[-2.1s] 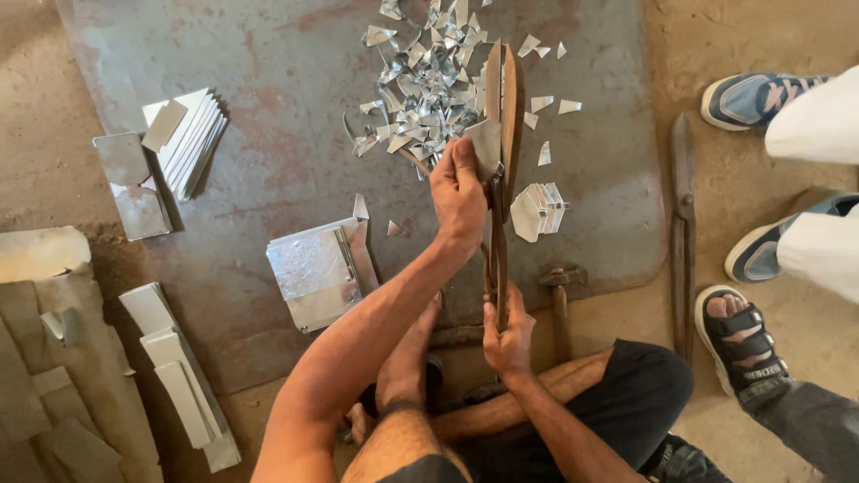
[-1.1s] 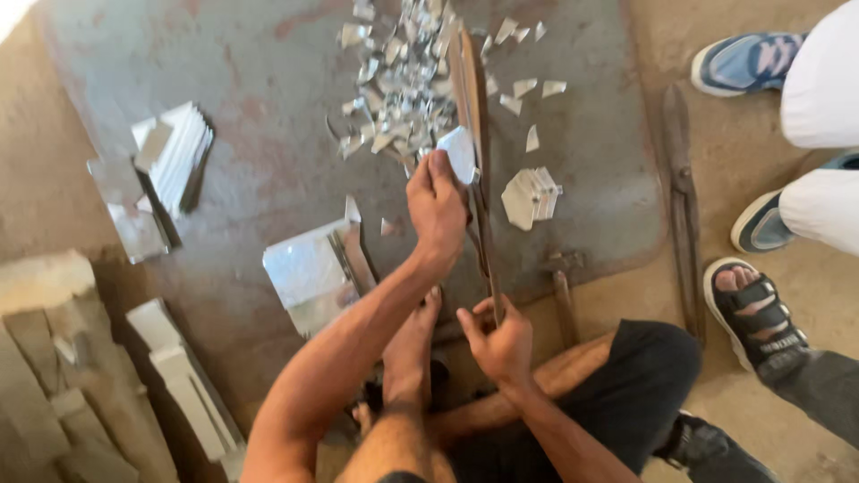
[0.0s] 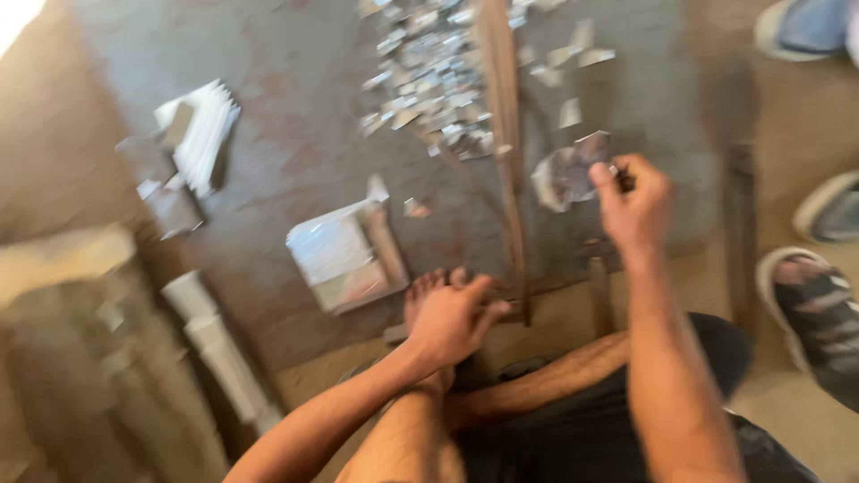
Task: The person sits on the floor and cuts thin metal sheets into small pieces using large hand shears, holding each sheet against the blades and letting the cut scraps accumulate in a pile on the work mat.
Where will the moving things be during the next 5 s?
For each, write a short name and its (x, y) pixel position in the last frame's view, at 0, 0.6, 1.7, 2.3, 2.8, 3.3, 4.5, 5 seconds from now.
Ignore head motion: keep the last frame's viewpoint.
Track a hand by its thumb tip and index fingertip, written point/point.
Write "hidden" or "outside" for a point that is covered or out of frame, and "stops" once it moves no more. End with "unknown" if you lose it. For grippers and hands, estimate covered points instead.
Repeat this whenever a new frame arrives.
large rusty hand shears with curved handle: (509, 154) (509, 154) (509, 154) (502, 205) (509, 201) (511, 201) (499, 175) (476, 145)
small polygonal metal piece: (588, 164) (543, 202) stops
shiny thin metal sheet: (329, 248) (329, 248) (406, 105) (493, 83) (505, 73) (505, 72) (322, 331) (289, 267)
left hand: (502, 301)/(490, 272) (313, 300)/(298, 240) (361, 174)/(361, 154) (440, 126)/(442, 102) (452, 122)/(456, 100) (453, 126)/(452, 95) (317, 415)/(315, 398) (280, 369)/(274, 339)
right hand: (591, 167)/(600, 169) (532, 245)/(542, 238) (491, 305)/(516, 271) (488, 364)/(479, 361) (499, 362)/(501, 329) (493, 361)/(509, 317) (519, 327)/(519, 322) (508, 301)/(514, 296)

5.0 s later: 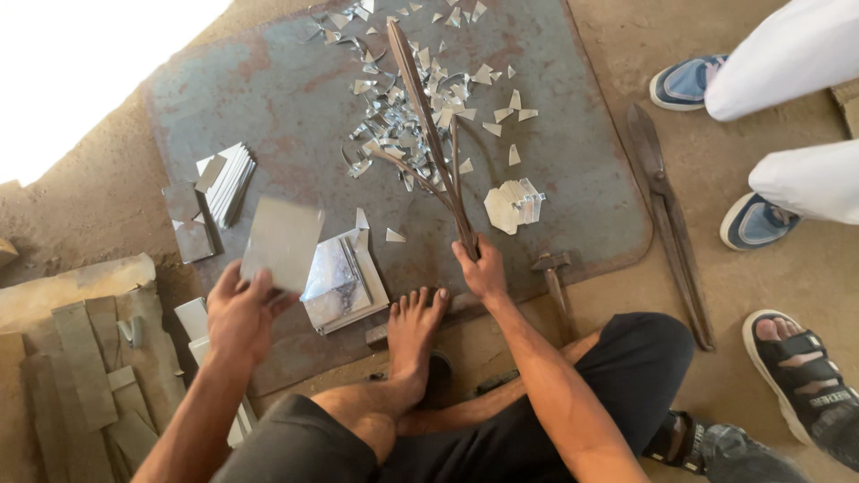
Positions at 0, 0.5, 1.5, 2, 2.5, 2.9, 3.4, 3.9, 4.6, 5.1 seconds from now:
large rusty hand shears with curved handle: (435, 145) (437, 151) (435, 144) (437, 141) (446, 148) (447, 142) (444, 141) (451, 138) (448, 140) (454, 146)
shiny thin metal sheet: (283, 244) (350, 16) (388, 36) (387, 30) (387, 25) (380, 16) (390, 38) (386, 31) (391, 39) (388, 42)
left hand: (262, 269)/(260, 253) (347, 52)/(345, 41) (384, 66)/(383, 53) (382, 66)/(381, 53) (383, 59)/(385, 48) (379, 56)/(380, 47) (389, 66)/(397, 75) (390, 68)/(396, 79) (394, 77)/(401, 91) (393, 81)/(401, 90)
right hand: (453, 240)/(460, 242) (451, 266)/(450, 257) (448, 271)/(456, 248) (447, 268)/(440, 268) (450, 269)/(458, 251) (454, 250)/(462, 230) (452, 263)/(465, 235) (454, 245)/(464, 222) (445, 245)/(453, 227) (456, 242)/(461, 224)

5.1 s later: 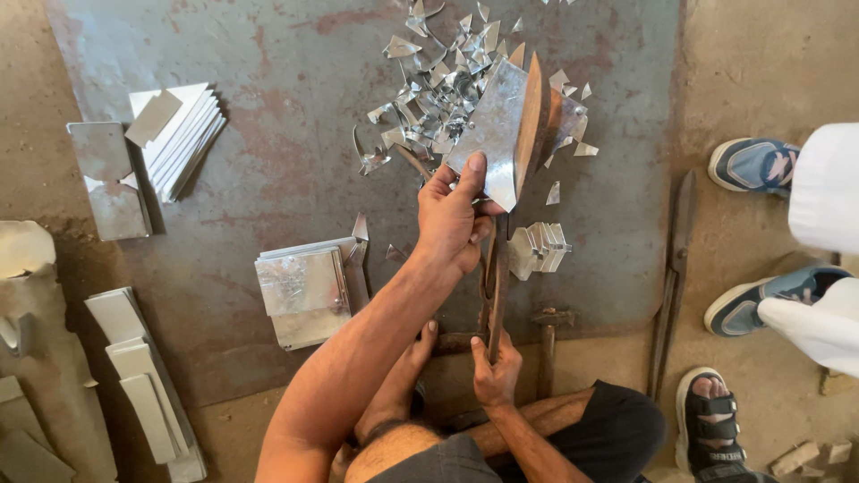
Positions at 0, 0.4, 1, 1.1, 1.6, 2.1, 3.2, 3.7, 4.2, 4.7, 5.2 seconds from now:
large rusty hand shears with curved handle: (503, 221) (502, 222) (505, 229) (503, 232) (504, 226) (503, 226) (501, 243) (496, 239) (500, 232) stops
shiny thin metal sheet: (502, 134) (500, 142) (504, 150) (499, 148) (502, 149) (500, 153) (505, 188) (499, 188) (499, 182) (498, 185) (500, 167)
left hand: (475, 160)/(479, 169) (471, 164)/(476, 173) (486, 156)/(483, 159) (489, 154)/(485, 157) (481, 159)/(485, 158) (484, 162)/(486, 163) (469, 89)/(458, 84) (509, 85)/(493, 125) (517, 93)/(500, 128) (519, 92)/(502, 125) (465, 102)/(498, 119)
right hand: (478, 339)/(486, 314) (478, 343)/(484, 321) (481, 363)/(497, 327) (482, 360)/(493, 325) (473, 346)/(485, 313) (475, 348)/(483, 315) (470, 354)/(484, 323) (471, 349)/(480, 317) (474, 338)/(496, 312) (474, 341)/(498, 305) (475, 328)/(488, 303)

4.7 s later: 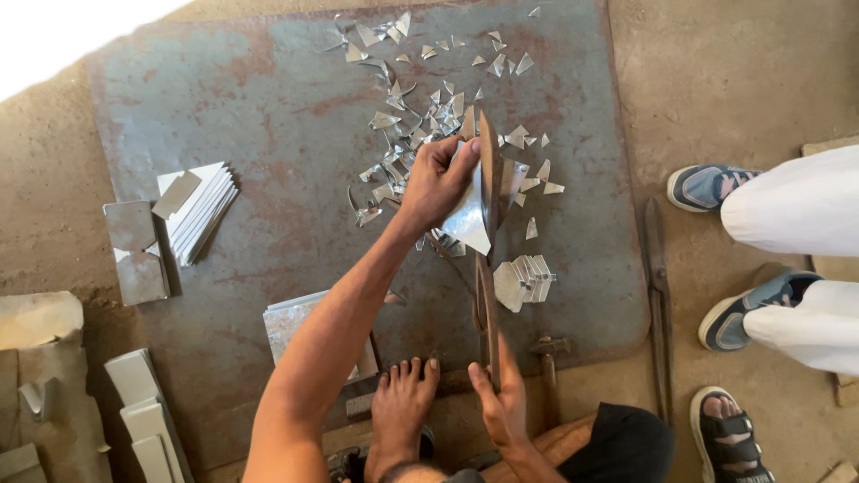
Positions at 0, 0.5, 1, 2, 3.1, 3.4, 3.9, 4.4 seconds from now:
large rusty hand shears with curved handle: (485, 260) (484, 256) (490, 266) (491, 262) (519, 308) (516, 341) (516, 341) (477, 252)
shiny thin metal sheet: (470, 211) (472, 199) (475, 201) (477, 215) (486, 223) (486, 223) (486, 223) (470, 194)
left hand: (479, 139)/(472, 168) (439, 154)/(468, 164) (435, 177)/(463, 173) (461, 248)/(459, 245) (642, 324)/(655, 307) (512, 270)/(513, 236) (493, 131)/(486, 110) (465, 206)/(463, 217)
right hand: (474, 367)/(494, 332) (474, 355)/(485, 333) (471, 367)/(486, 335) (480, 364)/(488, 337) (481, 378)/(486, 360) (471, 363)/(534, 322) outside (470, 379)/(490, 344)

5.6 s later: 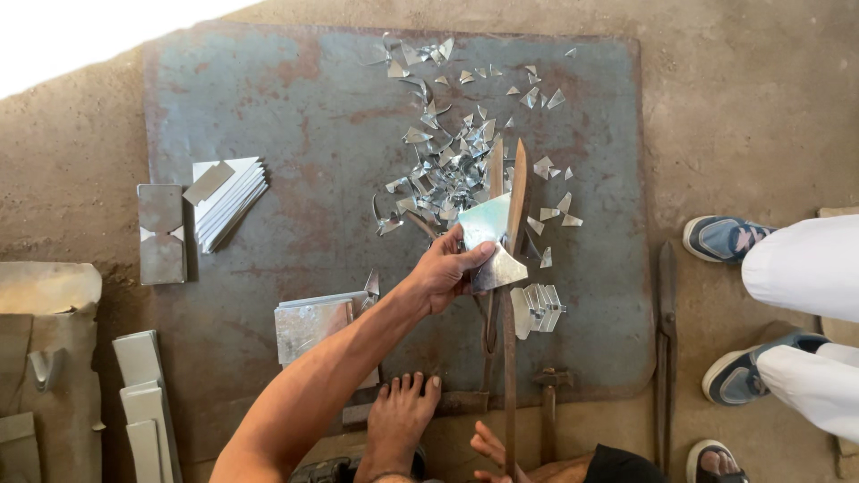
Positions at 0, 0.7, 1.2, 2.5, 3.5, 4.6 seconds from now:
large rusty hand shears with curved handle: (507, 295) (501, 298) (500, 292) (501, 293) (498, 276) (501, 282)
shiny thin metal sheet: (490, 241) (489, 243) (482, 232) (478, 250) (471, 234) (457, 343)
left hand: (490, 244)/(490, 232) (489, 245)/(487, 225) (487, 230)/(490, 201) (481, 251)/(477, 226) (469, 244)/(486, 207) (447, 365)/(455, 337)
right hand: (487, 457)/(473, 427) (476, 433)/(464, 418) (478, 438)/(463, 425) (472, 443)/(465, 419) (472, 410)/(484, 377) (498, 390)/(506, 360)

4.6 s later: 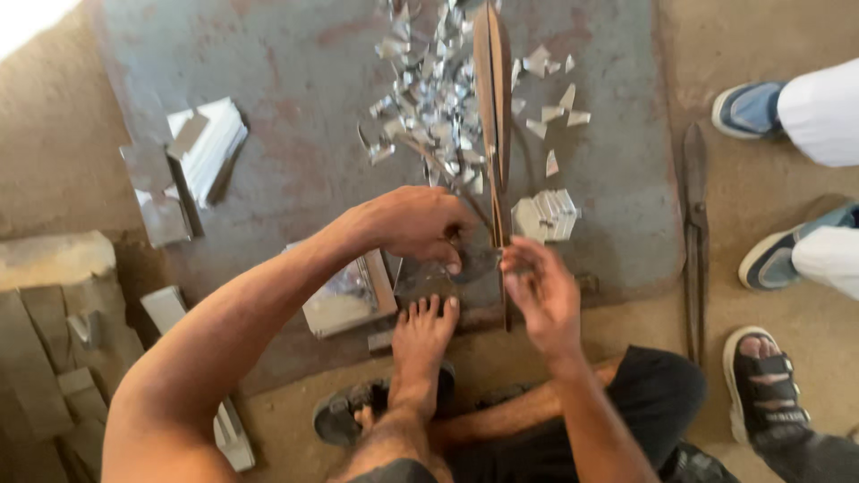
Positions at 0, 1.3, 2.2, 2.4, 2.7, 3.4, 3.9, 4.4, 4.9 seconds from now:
shiny thin metal sheet: (459, 244) (451, 79) (454, 86) (453, 86) (455, 106) (456, 108) (461, 85) (471, 74) (473, 93)
left hand: (452, 268)/(458, 240) (462, 101)/(446, 86) (461, 109)/(447, 98) (461, 108)/(448, 97) (465, 127)/(449, 110) (414, 129)/(436, 115) (421, 74)/(440, 92) (431, 50)/(454, 64) (433, 74)/(458, 49)
right hand: (508, 285)/(514, 256) (495, 351)/(490, 349) (494, 326)/(508, 293) (496, 311)/(509, 282) (494, 352)/(500, 313) (494, 326)/(500, 294) (500, 329)/(484, 326) (499, 321)/(486, 313) (490, 333)/(478, 315)

